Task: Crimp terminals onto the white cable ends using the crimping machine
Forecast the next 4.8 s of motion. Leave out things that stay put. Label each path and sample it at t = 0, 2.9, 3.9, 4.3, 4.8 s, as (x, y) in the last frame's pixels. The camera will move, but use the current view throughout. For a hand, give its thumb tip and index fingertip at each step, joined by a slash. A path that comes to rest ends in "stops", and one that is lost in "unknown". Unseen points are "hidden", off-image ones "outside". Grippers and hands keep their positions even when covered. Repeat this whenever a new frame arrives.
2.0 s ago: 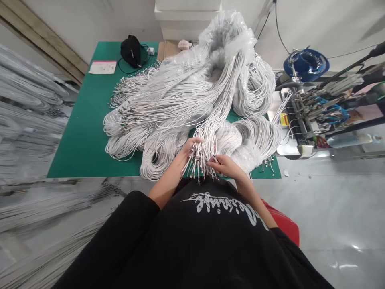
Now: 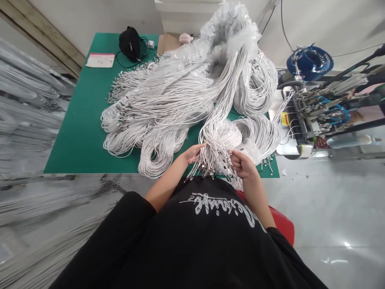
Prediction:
large bundle of white cables with metal ends: (214, 144) (204, 145) (204, 144) stops
left hand: (206, 145)/(210, 151) (191, 157)/(190, 159) (187, 165)/(187, 161) (187, 165)/(186, 164) (183, 158)/(182, 159)
right hand: (232, 151)/(231, 154) (207, 168)/(204, 171) (207, 168)/(204, 170) (206, 167)/(205, 170) (218, 157)/(219, 164)

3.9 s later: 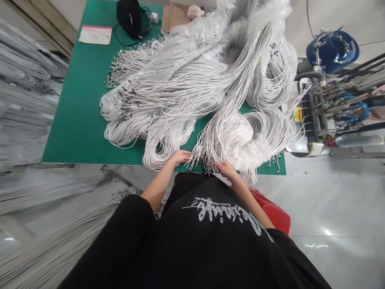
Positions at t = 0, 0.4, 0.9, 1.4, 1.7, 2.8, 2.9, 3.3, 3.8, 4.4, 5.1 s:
large bundle of white cables with metal ends: (212, 138) (212, 137) (214, 136) (219, 130) (219, 135) (220, 134) (221, 135) (222, 136) (222, 132) (218, 130) (215, 129)
small bunch of white cables with metal ends: hidden hidden hidden hidden hidden hidden hidden hidden hidden (239, 100) (222, 107)
left hand: (193, 159)/(193, 155) (193, 160)/(192, 158) (191, 152)/(190, 153) (186, 147)/(184, 149) (196, 159)/(194, 159) (218, 165)/(214, 168) (213, 158)/(210, 161) (208, 145)/(209, 147) (225, 130)/(220, 126) (238, 122)/(235, 117) (235, 100)/(240, 99)
right hand: (215, 163)/(212, 166) (214, 162)/(213, 166) (232, 154)/(231, 161) (263, 149)/(261, 156) (261, 155)/(258, 162) (218, 150)/(218, 159) (225, 147)/(226, 156) (247, 139)/(248, 150) (212, 163)/(216, 171) (214, 162)/(220, 171) (226, 164)/(232, 171)

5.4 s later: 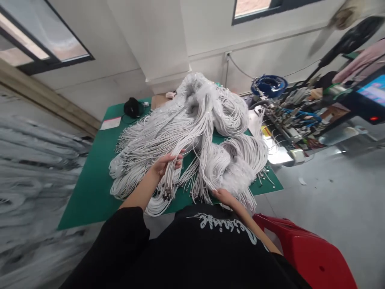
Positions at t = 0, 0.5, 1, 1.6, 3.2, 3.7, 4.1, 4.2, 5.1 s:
small bunch of white cables with metal ends: (174, 159) (167, 158) (173, 155) (180, 156) (235, 100) (231, 107) stops
left hand: (176, 156)/(181, 150) (160, 151)/(167, 145) (168, 152)/(175, 146) (176, 158)/(182, 154) (249, 70)/(253, 77) (224, 125)/(225, 125) (216, 154)/(215, 151) (213, 156)/(214, 154) (222, 138)/(224, 138)

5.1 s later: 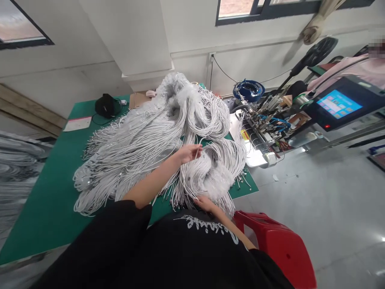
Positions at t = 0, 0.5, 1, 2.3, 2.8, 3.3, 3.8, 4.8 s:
large bundle of white cables with metal ends: (182, 175) (182, 175) (188, 170) (228, 158) (224, 154) (222, 151) (224, 152) (221, 151)
few white cable strands: hidden hidden hidden (278, 139) (263, 151) (254, 159) (250, 167) hidden
left hand: (201, 145)/(203, 146) (202, 136)/(203, 133) (183, 159)/(182, 157) (185, 171)/(182, 166) (159, 201)/(157, 198) (150, 217)/(149, 212) (179, 163)/(180, 159) (209, 146)/(209, 150)
right hand: (194, 199)/(200, 204) (191, 201)/(200, 205) (195, 195)/(197, 203) (293, 133)/(302, 149) unknown

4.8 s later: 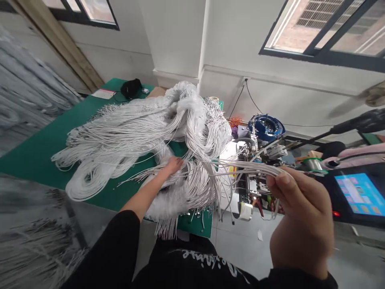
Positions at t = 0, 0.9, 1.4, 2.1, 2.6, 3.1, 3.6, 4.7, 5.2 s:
large bundle of white cables with metal ends: (203, 173) (209, 175) (209, 170) (232, 187) (223, 193) (220, 198) (211, 193) hidden hidden
few white cable strands: hidden (289, 124) (267, 115) (299, 147) (280, 158) (266, 166) (256, 165) (231, 193) (229, 197)

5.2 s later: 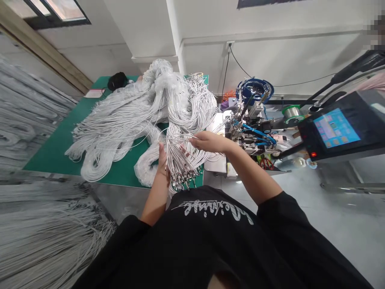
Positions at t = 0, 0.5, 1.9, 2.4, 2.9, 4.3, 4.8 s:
large bundle of white cables with metal ends: hidden (180, 156) hidden (178, 149) (177, 144) stops
few white cable strands: (185, 139) (187, 156) (179, 157) (186, 137) (196, 120) (179, 152) (181, 126)
right hand: (188, 140)/(200, 147) (187, 162)/(199, 168) (177, 157)/(182, 158) (191, 133)/(192, 137) (200, 111)/(201, 113) (177, 148)/(180, 149) (184, 120)/(184, 121)

